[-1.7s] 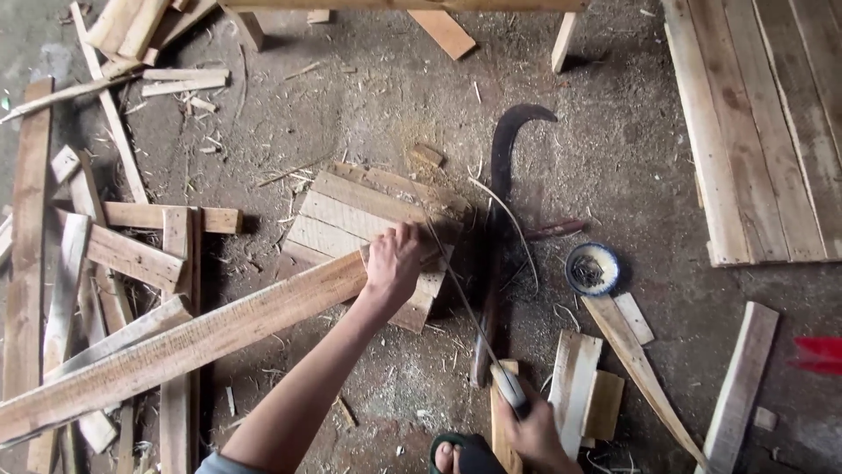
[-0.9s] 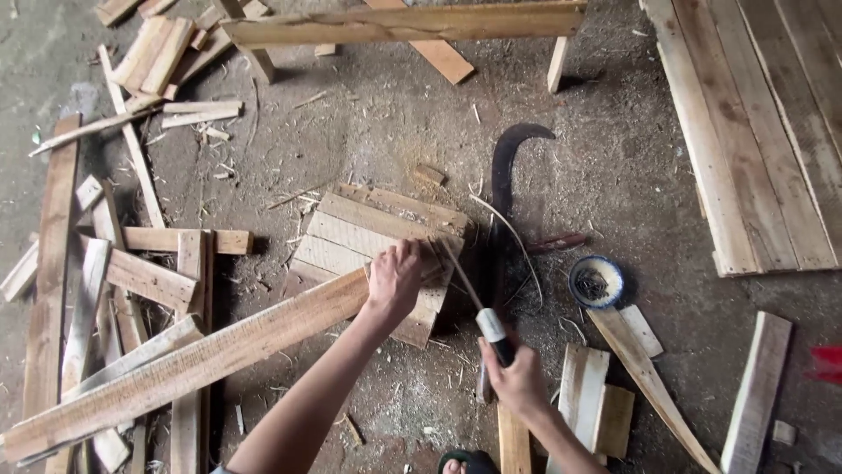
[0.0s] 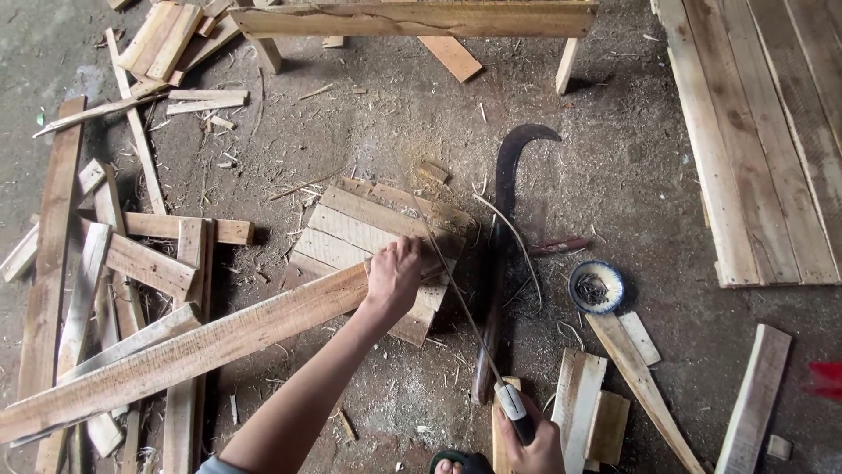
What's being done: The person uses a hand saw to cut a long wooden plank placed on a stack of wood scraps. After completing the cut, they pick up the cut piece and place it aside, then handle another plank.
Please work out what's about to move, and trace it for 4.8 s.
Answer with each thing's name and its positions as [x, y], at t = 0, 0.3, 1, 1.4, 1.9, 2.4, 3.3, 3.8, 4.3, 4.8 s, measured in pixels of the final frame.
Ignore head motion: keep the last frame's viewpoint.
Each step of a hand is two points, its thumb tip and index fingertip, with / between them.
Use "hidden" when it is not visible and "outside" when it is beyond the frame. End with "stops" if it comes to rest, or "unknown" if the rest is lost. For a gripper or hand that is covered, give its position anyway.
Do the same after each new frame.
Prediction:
hand saw with black and white handle: [468, 316] [437, 248] [457, 287] [442, 254] [442, 251] [444, 250] [445, 249] [442, 242] [442, 235] [448, 240]
right hand: [500, 421]/[500, 399] [462, 353]/[467, 332] [486, 389]/[487, 372] [473, 361]/[475, 344] [473, 360]/[474, 349] [481, 361]/[480, 347] [476, 364]/[482, 354] [472, 354]/[475, 341] [473, 348]/[475, 336] [477, 349]/[481, 339]

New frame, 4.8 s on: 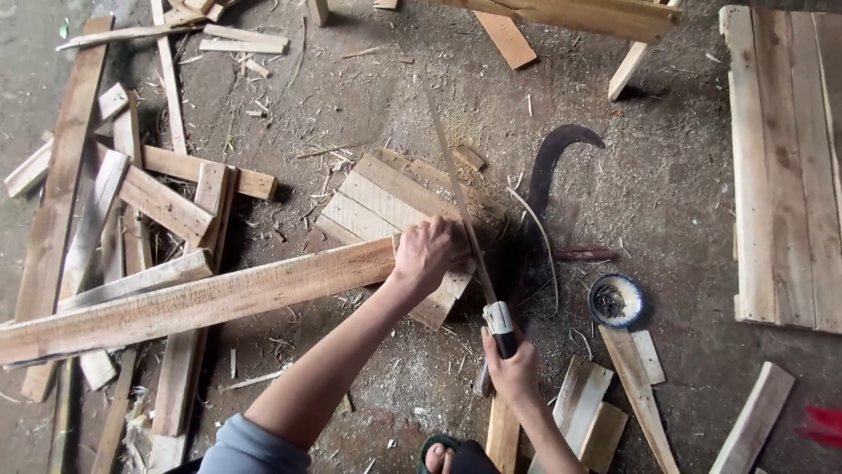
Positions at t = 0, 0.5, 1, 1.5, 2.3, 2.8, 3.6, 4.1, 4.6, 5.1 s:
hand saw with black and white handle: [471, 230] [467, 219] [469, 231] [467, 224] [503, 335] [504, 340] [550, 298] [570, 229] [482, 181] [490, 255]
left hand: [436, 246]/[438, 230] [435, 249]/[439, 230] [434, 247]/[438, 226] [433, 248]/[437, 229] [437, 250]/[438, 227] [435, 255]/[436, 231] [434, 241]/[435, 222] [437, 248]/[423, 235] [425, 244]/[419, 238] [421, 258]/[424, 226]
right hand: [484, 344]/[488, 334] [481, 337]/[487, 327] [479, 345]/[482, 333] [480, 339]/[484, 333] [514, 436]/[528, 418] [514, 438]/[516, 417] [536, 427]/[537, 425] [549, 404]/[552, 408] [498, 334]/[503, 366] [482, 376]/[485, 393]

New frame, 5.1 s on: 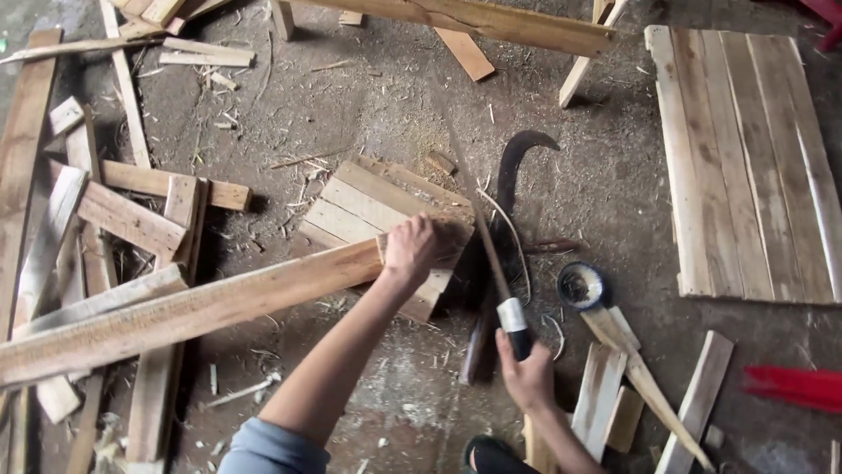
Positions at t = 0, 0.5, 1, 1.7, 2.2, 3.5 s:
hand saw with black and white handle: [484, 234] [487, 265] [480, 281] [484, 282] [479, 271] [495, 308]
left hand: [419, 251]/[417, 220] [428, 236]/[435, 222] [424, 235]/[427, 221] [425, 234]/[425, 222] [426, 230]/[427, 219] [424, 237]/[423, 224]
right hand: [500, 341]/[504, 357] [505, 364]/[504, 346] [514, 373]/[515, 348] [516, 372]/[514, 351] [509, 360]/[510, 340] [527, 391]/[526, 371]

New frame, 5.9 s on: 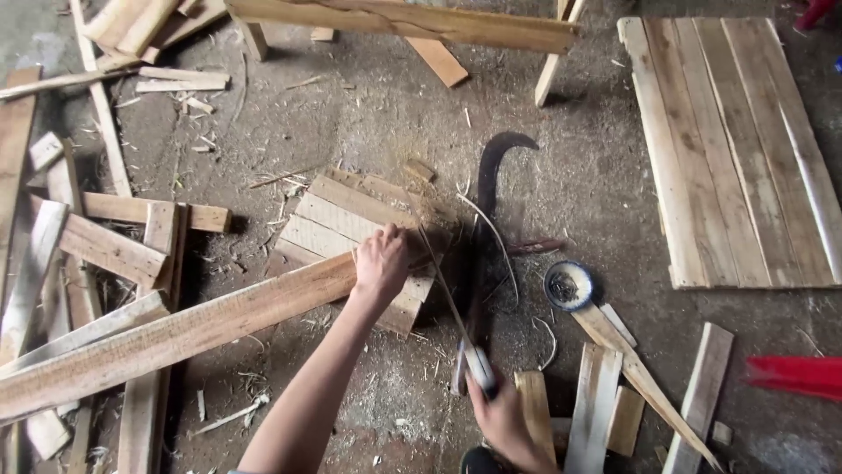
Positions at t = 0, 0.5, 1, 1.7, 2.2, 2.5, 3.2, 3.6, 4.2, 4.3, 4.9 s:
hand saw with black and white handle: [446, 290] [480, 349] [475, 343] [477, 345] [481, 356] [428, 229] [467, 219] [456, 276] [441, 279] stops
left hand: [395, 248]/[396, 235] [394, 243]/[396, 230] [393, 244]/[395, 231] [393, 243]/[396, 229] [396, 246]/[401, 232] [397, 246]/[402, 233] [400, 253]/[402, 233] [407, 263]/[400, 225] stops
right hand: [470, 386]/[473, 371] [502, 438]/[504, 423] [501, 425]/[497, 415] [502, 431]/[503, 425] [492, 425]/[499, 406] [447, 323]/[451, 308] [472, 339]/[474, 319] [472, 379]/[473, 366] [473, 377]/[473, 363] [477, 375]/[477, 356] [469, 381]/[471, 363]

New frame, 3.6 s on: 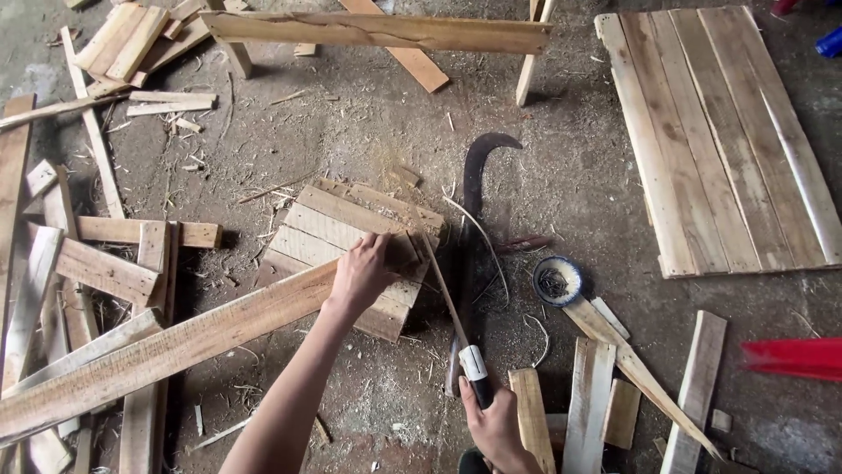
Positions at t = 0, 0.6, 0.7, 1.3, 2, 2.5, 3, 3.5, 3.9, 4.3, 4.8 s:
hand saw with black and white handle: [442, 284] [427, 288] [431, 285] [426, 287] [429, 287] [419, 256] [422, 256] [449, 308] [476, 347] [427, 263] [421, 245]
left hand: [394, 274]/[386, 237] [391, 275]/[386, 235] [391, 274]/[385, 233] [391, 270]/[385, 238] [383, 256]/[386, 234] [384, 255]/[385, 243] [386, 256]/[387, 239] [387, 255]/[388, 244] [395, 258]/[392, 242] stops
right hand: [462, 387]/[462, 373] [463, 385]/[463, 370] [468, 382]/[467, 364] [460, 389]/[461, 371] [462, 387]/[464, 373] [448, 351]/[451, 331] [451, 355]/[454, 332] [481, 400]/[482, 380] [507, 431]/[511, 413] [460, 360]/[461, 344] [453, 351]/[456, 339]

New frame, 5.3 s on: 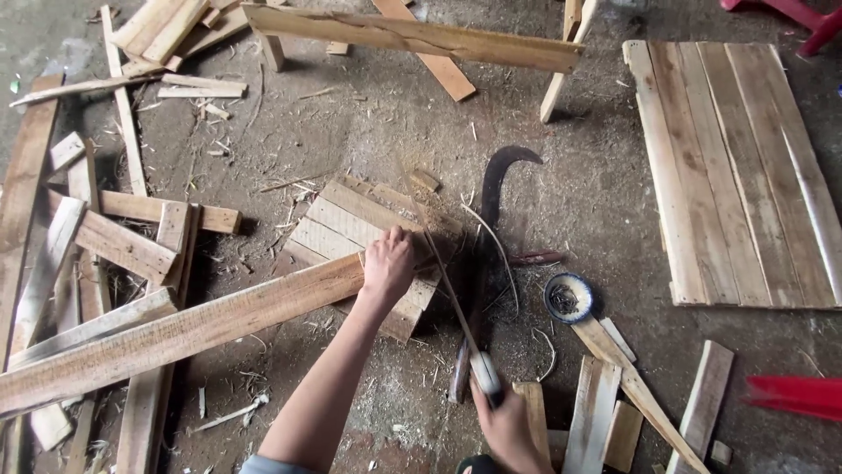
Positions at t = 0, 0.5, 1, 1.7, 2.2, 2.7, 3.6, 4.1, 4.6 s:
hand saw with black and white handle: [450, 291] [465, 329] [486, 365] [470, 325] [488, 362] [480, 351] [437, 242] [463, 306] [479, 345]
right hand: [475, 391]/[476, 379] [492, 425]/[494, 405] [502, 445]/[506, 420] [493, 417]/[497, 400] [513, 435]/[508, 427] [494, 432]/[501, 410] [456, 344]/[458, 333] [486, 405]/[490, 390] [501, 431]/[501, 409]

